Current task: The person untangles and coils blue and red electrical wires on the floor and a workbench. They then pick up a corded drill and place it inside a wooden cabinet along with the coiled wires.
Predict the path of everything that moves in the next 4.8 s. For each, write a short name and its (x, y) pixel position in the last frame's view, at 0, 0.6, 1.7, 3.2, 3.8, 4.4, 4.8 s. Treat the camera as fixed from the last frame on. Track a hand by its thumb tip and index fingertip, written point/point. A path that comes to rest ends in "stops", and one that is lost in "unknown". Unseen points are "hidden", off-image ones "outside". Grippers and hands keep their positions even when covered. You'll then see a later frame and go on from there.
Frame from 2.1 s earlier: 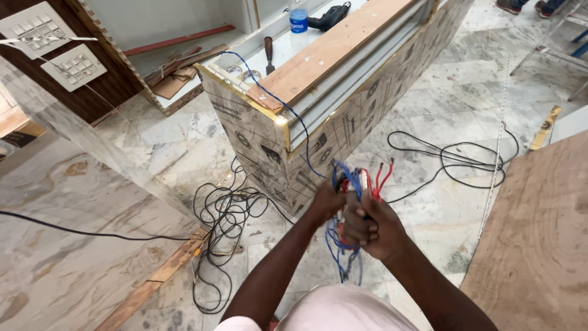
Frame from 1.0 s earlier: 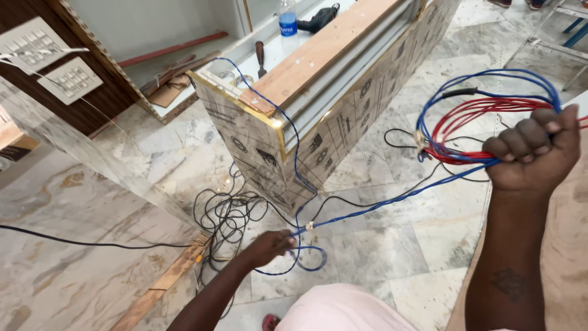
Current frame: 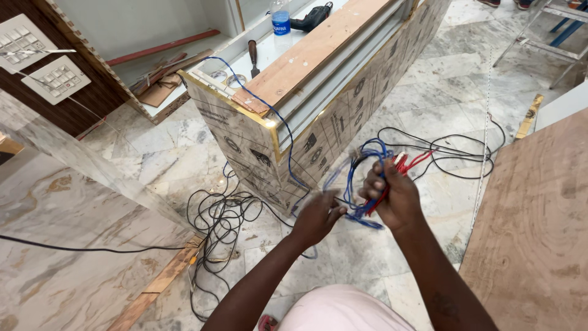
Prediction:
blue and red wire coil: (372, 182) (393, 158) (444, 130) (363, 208) (381, 183) (446, 166) (362, 205)
left hand: (348, 206)/(340, 187) (306, 236)/(304, 230) (325, 256)/(321, 270) (361, 214)/(365, 206) (345, 198)/(369, 203) (265, 217)/(258, 225) (364, 202)/(357, 199)
right hand: (392, 162)/(379, 173) (456, 129)/(446, 146) (523, 112)/(516, 142) (376, 186)/(374, 210) (423, 160)/(421, 183) (457, 157)/(460, 164) (366, 188)/(360, 197)

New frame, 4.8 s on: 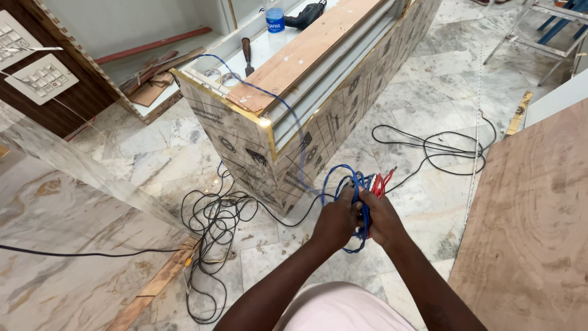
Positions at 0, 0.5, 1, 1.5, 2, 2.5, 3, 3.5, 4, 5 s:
blue and red wire coil: (358, 204) (362, 202) (354, 204) (346, 213) (352, 217) (359, 212) (484, 161) (445, 179) (406, 146) (372, 92)
left hand: (360, 201)/(353, 199) (348, 215)/(346, 192) (362, 245)/(346, 261) (336, 206)/(326, 186) (339, 186)/(333, 193) (331, 194)/(334, 177) (299, 244)/(293, 246) (359, 153)/(361, 159) (408, 144)/(401, 125) (342, 98)/(345, 107)
right hand: (362, 187)/(356, 196) (366, 187)/(354, 189) (377, 187)/(366, 192) (378, 190)/(373, 213) (373, 210)/(367, 208) (393, 190)/(386, 199) (558, 152)/(537, 169) (439, 181)/(442, 189) (417, 134)/(409, 142) (421, 78)/(405, 84)

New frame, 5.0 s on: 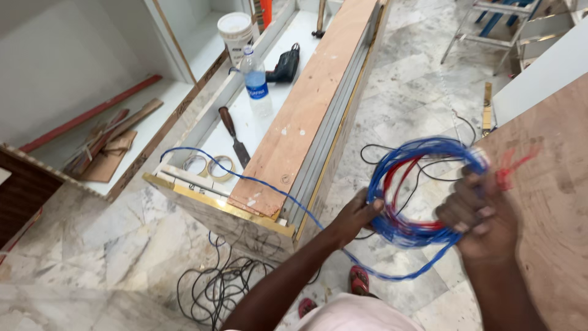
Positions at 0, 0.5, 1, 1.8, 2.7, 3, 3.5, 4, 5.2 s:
blue and red wire coil: (424, 193) (456, 104) (336, 68) (135, 71) (146, 18) (158, 22) (172, 14) outside (166, 2)
left hand: (383, 200)/(383, 203) (254, 166)/(247, 166) (134, 111)/(138, 126) (120, 79)/(96, 49) (140, 22)/outside (149, 48)/(143, 29) (149, 73)/(156, 77) (75, 26)/(80, 33) (152, 4)/outside
right hand: (495, 178)/(477, 189) (542, 85)/(527, 108) (378, 43)/(362, 63) (127, 51)/(129, 63) (147, 4)/(145, 16) (145, 9)/(145, 21) outside outside outside/(171, 3)

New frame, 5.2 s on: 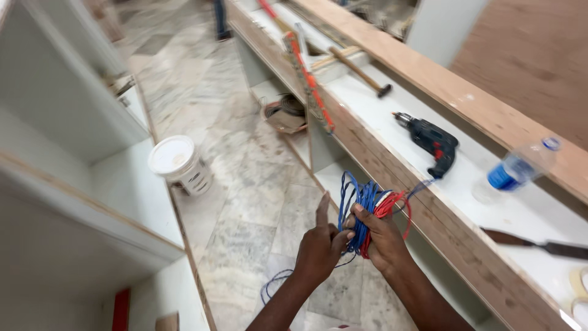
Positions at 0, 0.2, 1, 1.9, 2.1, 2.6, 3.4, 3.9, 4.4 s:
blue and red wire coil: (367, 211) (363, 222) (352, 306) (468, 289) (438, 294) (442, 308) (395, 318) (487, 322) outside
left hand: (349, 234)/(323, 196) (341, 253)/(329, 216) (370, 294)/(371, 292) (298, 222)/(301, 226) (364, 263)/(373, 253) (406, 323)/(401, 260) (409, 302)/(416, 279) outside (293, 255)/(280, 260)
right hand: (359, 207)/(358, 207) (370, 216)/(361, 218) (362, 313)/outside (451, 292)/(442, 299) (412, 285)/(401, 284) (425, 295)/(418, 286) outside outside outside

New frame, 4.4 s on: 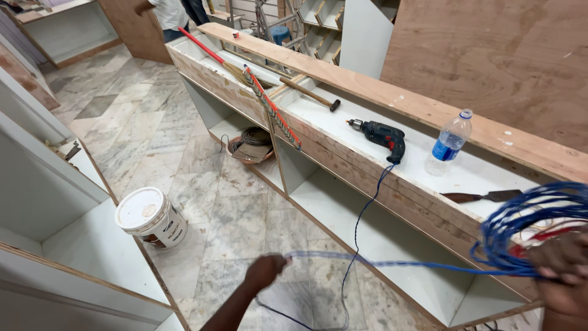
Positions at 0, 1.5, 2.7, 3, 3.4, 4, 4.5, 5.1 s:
blue and red wire coil: (537, 230) (405, 269) (414, 272) (450, 244) (567, 227) (436, 262) (431, 266) (421, 274)
left hand: (290, 259)/(279, 269) (384, 205)/(386, 220) (419, 267)/(418, 266) (400, 272)/(415, 281) (315, 278)/(316, 282) (409, 263)/(409, 262) (414, 284)/(387, 217) (424, 275)/(426, 271)
right hand: outside (411, 266)/(402, 281) (436, 259)/(426, 281) (505, 238)/(491, 256) unknown

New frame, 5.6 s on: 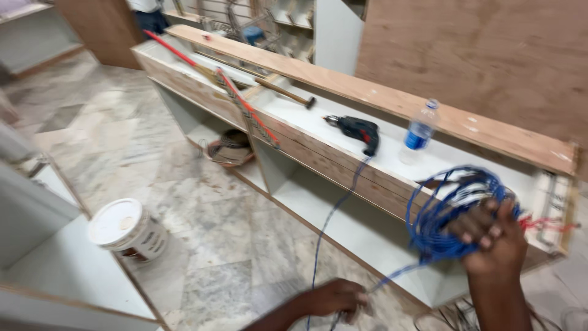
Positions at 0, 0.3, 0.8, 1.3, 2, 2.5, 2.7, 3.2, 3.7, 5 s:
blue and red wire coil: (459, 213) (535, 211) (420, 252) (429, 255) (430, 240) (512, 230) (446, 247) (419, 246) (388, 242) (470, 181)
left hand: (361, 290)/(363, 304) (293, 262)/(285, 278) (398, 246)/(402, 238) (399, 255)/(371, 216) (390, 268)/(413, 274) (316, 228)/(313, 239) (366, 220)/(372, 220) (410, 250)/(392, 228) (357, 211)/(332, 181) (345, 146)/(343, 155)
right hand: (514, 204)/(493, 218) outside/(581, 229) (420, 243)/(412, 242) (438, 246)/(425, 247) (485, 229)/(465, 239) (510, 222)/(500, 232) (430, 235)/(423, 239) (419, 236)/(410, 233) (404, 230)/(390, 239) (439, 183)/(438, 192)

